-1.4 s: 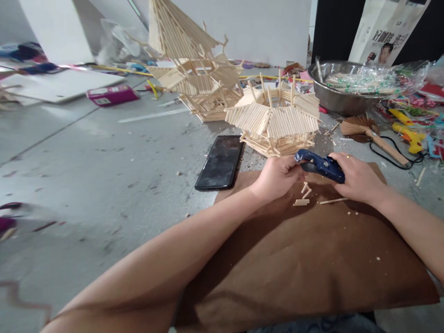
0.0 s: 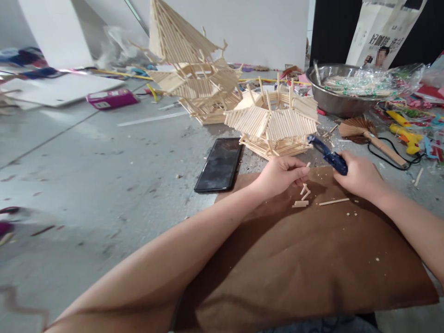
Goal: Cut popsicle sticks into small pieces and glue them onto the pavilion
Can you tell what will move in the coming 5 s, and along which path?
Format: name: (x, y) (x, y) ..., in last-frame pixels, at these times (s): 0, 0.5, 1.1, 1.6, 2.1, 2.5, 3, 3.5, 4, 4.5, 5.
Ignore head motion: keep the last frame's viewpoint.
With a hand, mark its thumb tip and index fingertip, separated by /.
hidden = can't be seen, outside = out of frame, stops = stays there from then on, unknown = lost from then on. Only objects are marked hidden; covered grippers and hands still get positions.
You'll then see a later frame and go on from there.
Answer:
blue pipe cutter: (330, 156) (339, 160) (334, 162) (328, 158) (322, 164) stops
short wooden stick piece: (307, 166) (316, 169) (318, 183) (306, 163) (304, 162) (304, 162) (303, 162) (303, 163) (305, 161) (303, 163) (302, 163)
long wooden stick: (334, 202) (334, 202) (334, 202) (334, 193) (340, 197) (356, 203) stops
left hand: (309, 171)/(309, 177) (319, 176)/(321, 174) (317, 185)/(314, 189) (306, 165)/(306, 174) (300, 165)/(309, 166) (301, 166)/(306, 169) (300, 167)/(303, 173) (301, 168)/(302, 176) (302, 164)/(297, 178) (301, 165)/(300, 175) (301, 166)/(302, 173)
right hand: (335, 171)/(334, 162) (323, 178)/(323, 170) (318, 182)/(321, 176) (334, 173)/(330, 153) (329, 177)/(328, 160) (330, 176)/(328, 161) (335, 177)/(329, 161) (338, 179)/(331, 164) (335, 177)/(329, 160) stops

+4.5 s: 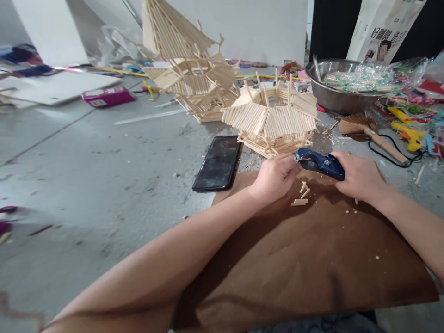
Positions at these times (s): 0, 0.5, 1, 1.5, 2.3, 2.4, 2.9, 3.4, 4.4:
blue pipe cutter: (322, 163) (321, 163) (320, 164) (321, 163) (320, 164) (320, 164) (318, 168) (333, 155) (343, 159)
short wooden stick piece: (302, 161) (301, 161) (301, 162) (302, 161) (301, 162) (300, 162) (299, 167) (305, 160) (316, 175)
left hand: (300, 163)/(299, 173) (300, 164)/(302, 171) (297, 166)/(300, 175) (300, 165)/(295, 178) (298, 166)/(300, 175) (298, 166)/(299, 174) (303, 167)/(300, 177) (305, 164)/(303, 174) (316, 180)/(314, 179)
right hand: (335, 175)/(328, 159) (336, 176)/(328, 159) (338, 176)/(329, 160) (331, 177)/(327, 159) (334, 178)/(327, 162) (333, 178)/(327, 163) (333, 178)/(332, 169) (332, 167)/(341, 152) (319, 177)/(318, 179)

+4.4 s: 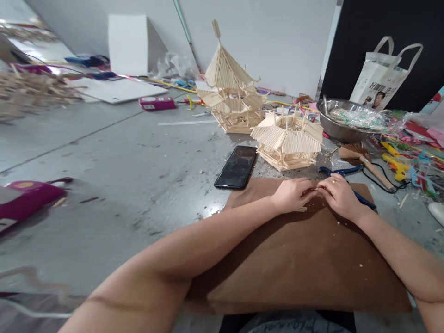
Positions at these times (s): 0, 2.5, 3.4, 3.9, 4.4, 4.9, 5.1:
yellow hot glue gun: (397, 166) hidden (348, 117) (340, 118) (335, 123) (348, 114) (348, 116)
short wooden stick piece: (316, 189) (263, 131) (259, 143) (269, 130) (265, 136) (283, 150) (286, 154)
left hand: (315, 193)/(313, 192) (263, 134)/(262, 135) (260, 144)/(259, 147) (267, 132)/(267, 137) (265, 138)/(264, 143) (282, 152)/(282, 157) (285, 155)/(285, 160)

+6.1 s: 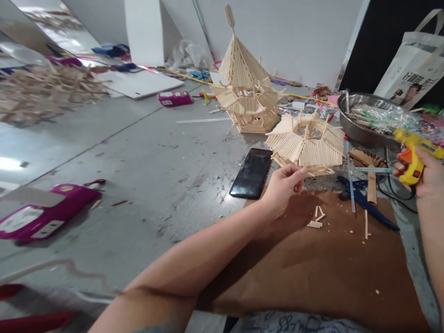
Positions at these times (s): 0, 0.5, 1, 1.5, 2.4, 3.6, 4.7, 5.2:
blue pipe cutter: (358, 194) (358, 194) (358, 194) (358, 194) (358, 194) (358, 194) (356, 190) (388, 170)
yellow hot glue gun: (417, 152) (432, 170) (415, 178) (417, 178) (404, 169) (408, 177) stops
short wooden stick piece: (298, 166) (314, 181) (315, 183) (316, 185) (316, 186) (325, 195) (318, 193) (323, 190)
left hand: (309, 169)/(302, 178) (314, 178)/(308, 183) (316, 180)/(311, 183) (316, 182)/(312, 184) (315, 183)/(312, 187) (322, 197)/(321, 200) (320, 194)/(320, 195) (323, 193)/(323, 196)
right hand: (415, 148)/(405, 151) (427, 172)/(425, 170) (411, 179)/(415, 178) (420, 182)/(423, 187) (404, 181)/(412, 175) (330, 199)/(327, 199) (363, 203)/(367, 201) (379, 193)/(384, 193)

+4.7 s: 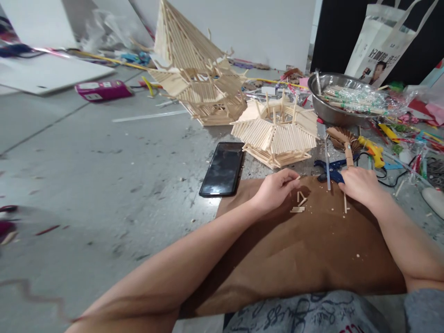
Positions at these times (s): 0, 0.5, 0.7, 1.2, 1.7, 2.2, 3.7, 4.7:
blue pipe cutter: (334, 172) (358, 147) (348, 152) (348, 155) (321, 176) (314, 181) stops
short wooden stick piece: (297, 179) (300, 176) (302, 182) (312, 198) (297, 171) (295, 177) (293, 180) (293, 176)
left hand: (298, 181)/(299, 182) (301, 179)/(301, 182) (306, 185)/(305, 188) (319, 202)/(314, 206) (301, 175)/(302, 175) (296, 182)/(297, 189) (299, 183)/(299, 191) (300, 182)/(298, 181)
right hand: (341, 182)/(345, 181) (352, 170)/(356, 170) (347, 177)/(350, 176) (345, 170)/(324, 165) (319, 192)/(321, 172) (317, 194)/(318, 176) (316, 195)/(315, 181) (317, 192)/(316, 177)

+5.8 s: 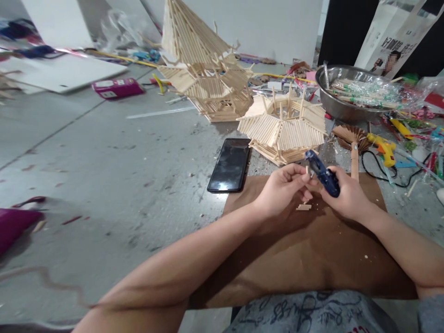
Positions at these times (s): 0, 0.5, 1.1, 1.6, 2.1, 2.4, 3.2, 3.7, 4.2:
short wooden stick piece: (307, 171) (302, 168) (301, 172) (301, 174) stops
left hand: (311, 176)/(306, 177) (307, 170)/(304, 175) (308, 180)/(306, 182) (303, 182)/(305, 185) (304, 182)/(304, 185) (307, 181)/(306, 184) (312, 181)/(306, 183) (308, 181)/(306, 183) (308, 181)/(305, 185)

